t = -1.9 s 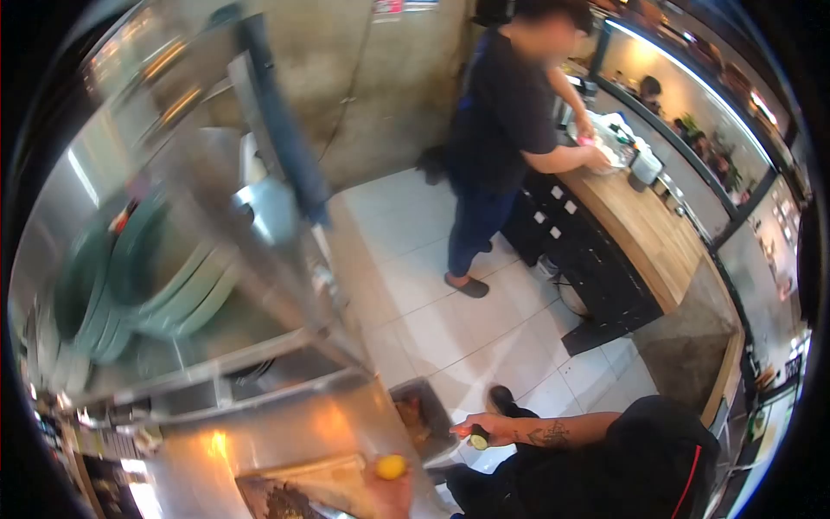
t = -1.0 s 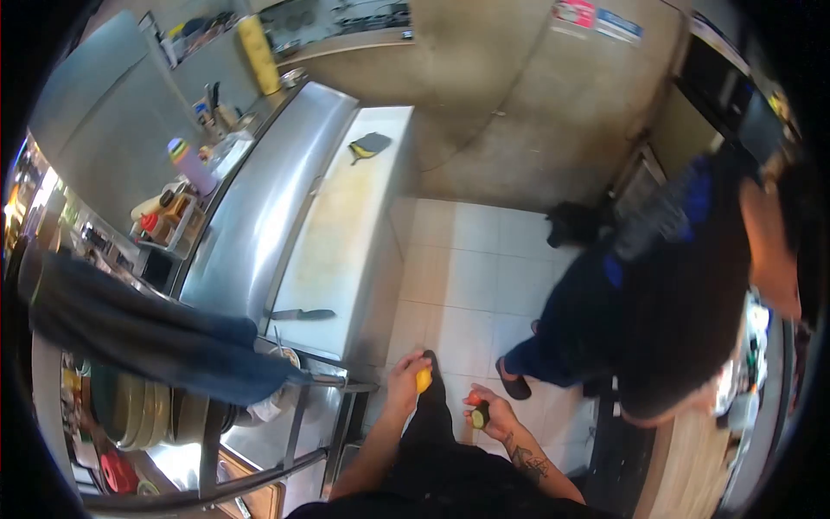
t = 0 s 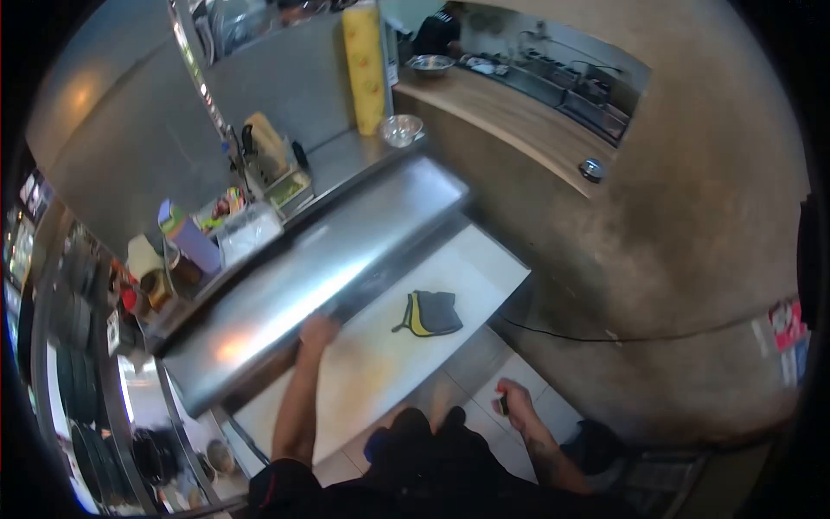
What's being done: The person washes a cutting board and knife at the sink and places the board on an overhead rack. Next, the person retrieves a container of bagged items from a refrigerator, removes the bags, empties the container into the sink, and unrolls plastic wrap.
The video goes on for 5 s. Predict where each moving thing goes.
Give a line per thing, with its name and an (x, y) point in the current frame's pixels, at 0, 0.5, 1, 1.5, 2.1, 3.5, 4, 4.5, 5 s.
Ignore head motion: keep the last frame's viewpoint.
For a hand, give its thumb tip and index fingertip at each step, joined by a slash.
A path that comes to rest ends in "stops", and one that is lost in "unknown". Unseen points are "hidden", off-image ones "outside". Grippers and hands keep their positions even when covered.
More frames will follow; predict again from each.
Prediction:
steel prep fridge lid: (311, 279) (313, 241) (310, 244) (317, 249) (320, 254) (324, 279) (287, 273) stops
left hand: (336, 325)/(322, 316) (284, 244)/(273, 247) (287, 244)/(272, 246) (285, 247)/(271, 250) (284, 246)/(272, 248) (325, 308)/(318, 308) (341, 394)/(338, 390) outside outside
right hand: (502, 384)/(498, 388) (452, 254)/(454, 246) (409, 191)/(408, 187) (409, 182)/(406, 176) (408, 188)/(411, 185) (435, 292)/(428, 290) (356, 424)/(354, 418) outside outside

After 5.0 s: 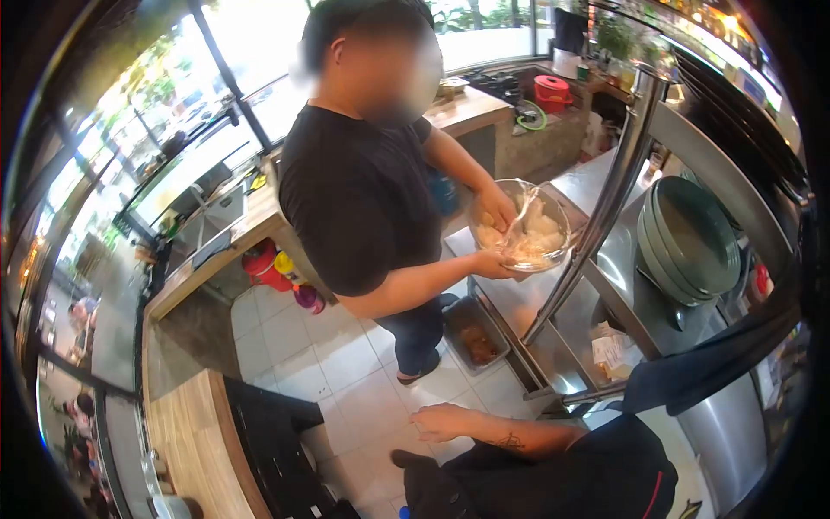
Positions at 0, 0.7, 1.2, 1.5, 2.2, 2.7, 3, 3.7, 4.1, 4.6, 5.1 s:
yellow lemon: (351, 495) (286, 389) (278, 321) (272, 318) (261, 311) (306, 294) (396, 305) hidden hidden hidden hidden
left hand: (385, 454)/(390, 459) (291, 375)/(296, 377) (287, 313)/(289, 317) (291, 282)/(293, 286) (269, 311)/(270, 313) (312, 289)/(310, 296) (394, 312)/(402, 305) (410, 325)/(414, 317) (339, 326)/(334, 332) (365, 318)/(366, 322) (327, 364)/(325, 368)
right hand: (420, 439)/(412, 422) (445, 441)/(447, 445) (350, 362)/(354, 366) (347, 370)/(346, 379) (324, 382)/(320, 389) (336, 388)/(329, 393) (391, 398)/(390, 401) (562, 387)/(569, 390) (573, 372)/(586, 377) (522, 382)/(535, 391) (450, 359)/(452, 364)

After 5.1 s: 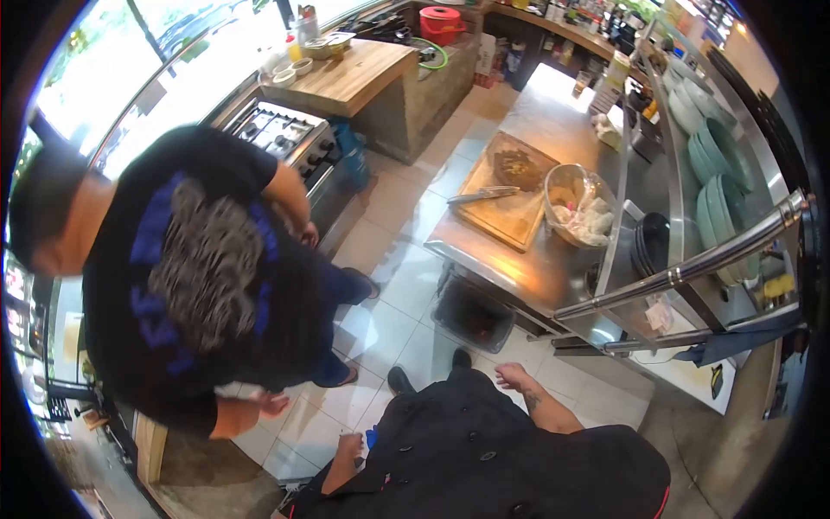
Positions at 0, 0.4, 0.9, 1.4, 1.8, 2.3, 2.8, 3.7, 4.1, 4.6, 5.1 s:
wooden cutting board: (507, 191) (507, 191) (509, 187) (508, 186) (491, 208) (492, 247) (495, 267) stops
chef's knife with gray handle: (485, 195) (485, 195) (485, 195) (489, 188) (471, 211) (479, 249) (502, 275) (508, 245) (506, 253) (507, 304) (575, 493)
left hand: (365, 434)/(365, 438) (388, 369)/(384, 374) (455, 190)/(447, 188) (472, 191)/(453, 194) (458, 226)/(432, 226) (455, 278)/(439, 266) (460, 299)/(456, 294) (474, 281)/(473, 275) (474, 293)/(472, 287) (476, 333)/(466, 309) (409, 407)/(395, 401)
right hand: (495, 368)/(495, 369) (512, 292)/(510, 291) (527, 238)/(531, 242) (519, 236)/(528, 241) (506, 247)/(515, 261) (513, 291)/(507, 295) (516, 314)/(510, 318) (515, 313)/(511, 315) (516, 312)/(506, 311) stops

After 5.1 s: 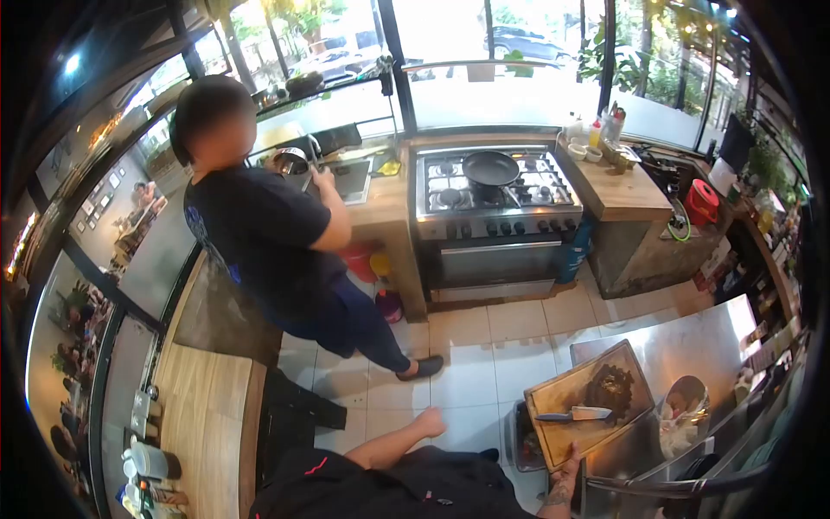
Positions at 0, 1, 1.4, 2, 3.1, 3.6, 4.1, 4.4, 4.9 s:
wooden cutting board: (590, 404) (538, 465) (510, 484) (536, 450) (592, 399) stops
left hand: (443, 425)/(439, 414) (379, 481)/(374, 477) (413, 487)/(419, 493) (347, 433)/(349, 446) (555, 359)/(558, 380) (521, 313)/(512, 327) (449, 244)/(449, 267) (437, 251)/(430, 261) (430, 238)/(433, 243)
right hand: (577, 441)/(569, 434) (521, 513)/(525, 508) outside (508, 494)/(510, 490) (579, 434)/(573, 439) (520, 445)/(509, 440) (490, 374)/(481, 379) (473, 360)/(458, 368) (439, 341)/(450, 358)

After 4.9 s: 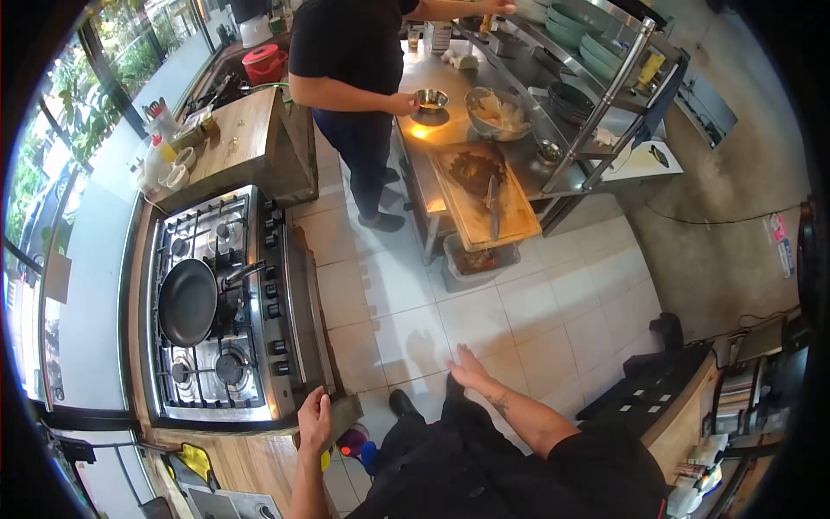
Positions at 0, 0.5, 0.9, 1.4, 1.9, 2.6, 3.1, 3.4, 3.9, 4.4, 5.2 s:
left hand: (326, 394)/(324, 390) (473, 294)/(462, 270) (400, 403)/(389, 405) (380, 378)/(374, 380) (384, 354)/(382, 359) (371, 352)/(374, 358) (387, 354)/(397, 353) (410, 372)/(416, 376) (404, 325)/(416, 330) (401, 284)/(427, 270) (455, 410)/(444, 418)
right hand: (449, 359)/(460, 344) (550, 153)/(558, 115) (579, 43)/(585, 16) (552, 11)/outside (548, 1)/outside (530, 13)/outside (466, 252)/(469, 262) (482, 292)/(490, 302) (480, 270)/(485, 282) (499, 249)/(475, 227) (537, 301)/(534, 297)

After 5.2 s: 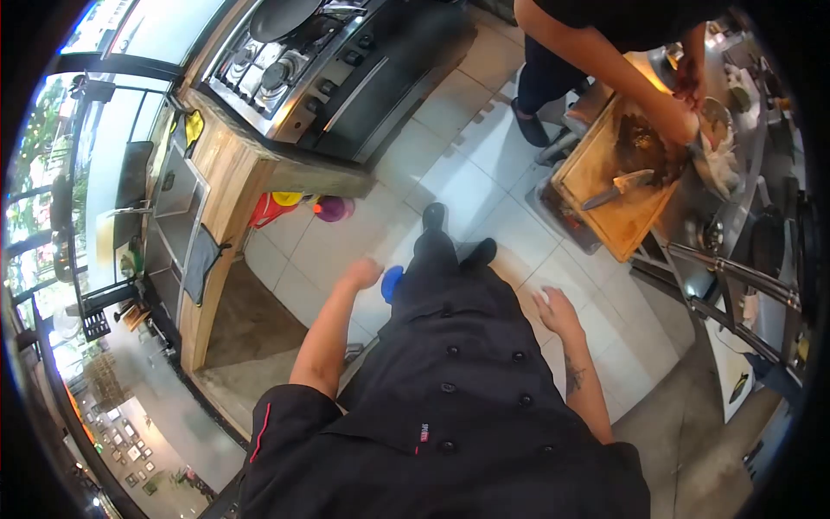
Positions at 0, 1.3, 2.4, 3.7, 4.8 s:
left hand: (382, 269)/(373, 264) (340, 273)/(339, 270) (344, 275)/(342, 274) (328, 224)/(326, 228) (398, 260)/(395, 260)
right hand: (535, 295)/(543, 290) (490, 353)/(489, 355) (473, 351)/(469, 354) (441, 344)/(437, 341) (624, 241)/(625, 227)

